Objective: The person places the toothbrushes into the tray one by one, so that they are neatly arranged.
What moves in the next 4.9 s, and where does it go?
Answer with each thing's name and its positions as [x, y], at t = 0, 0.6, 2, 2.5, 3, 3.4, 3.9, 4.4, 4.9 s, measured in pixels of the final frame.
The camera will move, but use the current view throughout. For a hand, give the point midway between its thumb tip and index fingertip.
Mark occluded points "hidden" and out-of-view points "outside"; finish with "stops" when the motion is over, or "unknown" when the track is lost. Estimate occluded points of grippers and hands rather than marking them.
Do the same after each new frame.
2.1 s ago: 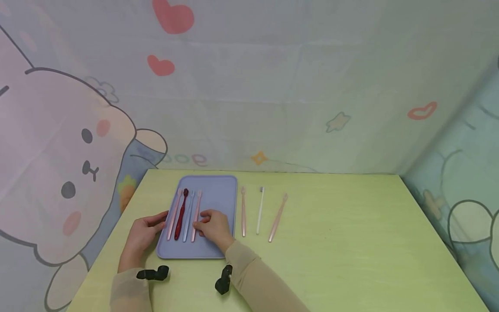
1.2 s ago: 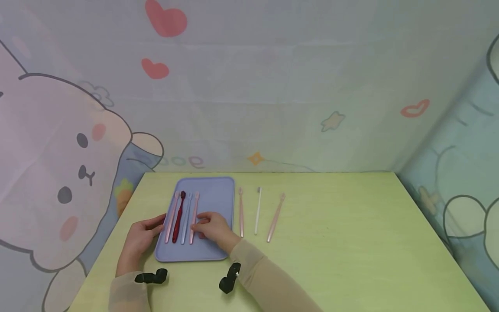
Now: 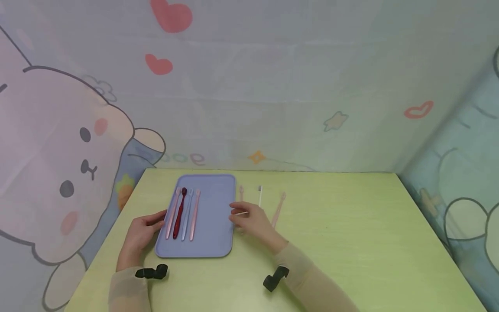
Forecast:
right hand: [230, 208] [262, 199] [275, 211] [274, 212] [275, 214] [276, 215] [276, 216] [278, 213] [280, 211]

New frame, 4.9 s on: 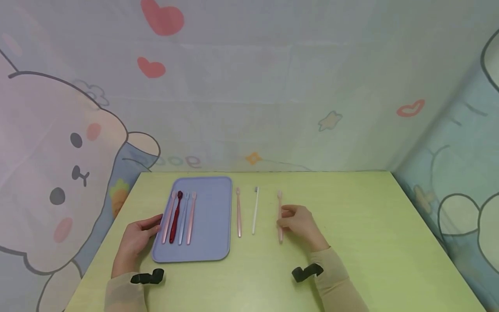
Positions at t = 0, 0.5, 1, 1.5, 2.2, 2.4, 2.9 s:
pink toothbrush: [280, 217] [279, 215] [271, 217] [257, 219] [238, 220] [232, 222] [216, 223]
right hand: [277, 212] [275, 209] [269, 210] [254, 213] [236, 216] [230, 216] [215, 218]

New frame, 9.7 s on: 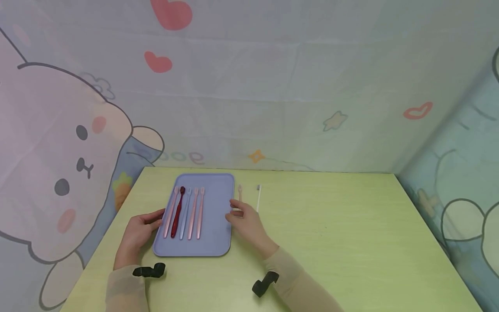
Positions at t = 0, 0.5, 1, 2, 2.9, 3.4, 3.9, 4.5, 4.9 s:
right hand: [228, 204] [254, 200] [255, 204] [256, 208] [258, 210] [258, 212] [260, 210] stops

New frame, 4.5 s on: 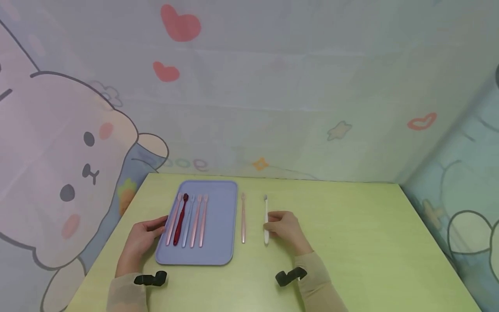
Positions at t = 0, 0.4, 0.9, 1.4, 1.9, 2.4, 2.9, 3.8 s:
white toothbrush: [267, 220] [265, 219] [259, 218] [251, 219] [236, 224] [225, 225] [217, 224] [212, 223]
right hand: [263, 216] [263, 214] [257, 214] [249, 214] [234, 219] [224, 221] [217, 220] [213, 220]

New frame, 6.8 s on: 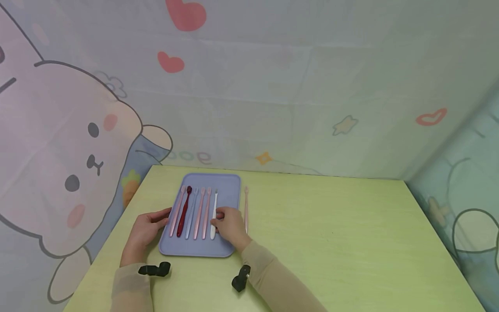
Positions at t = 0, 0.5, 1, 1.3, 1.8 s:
right hand: [215, 212] [215, 213] [215, 212] [215, 210] [225, 205]

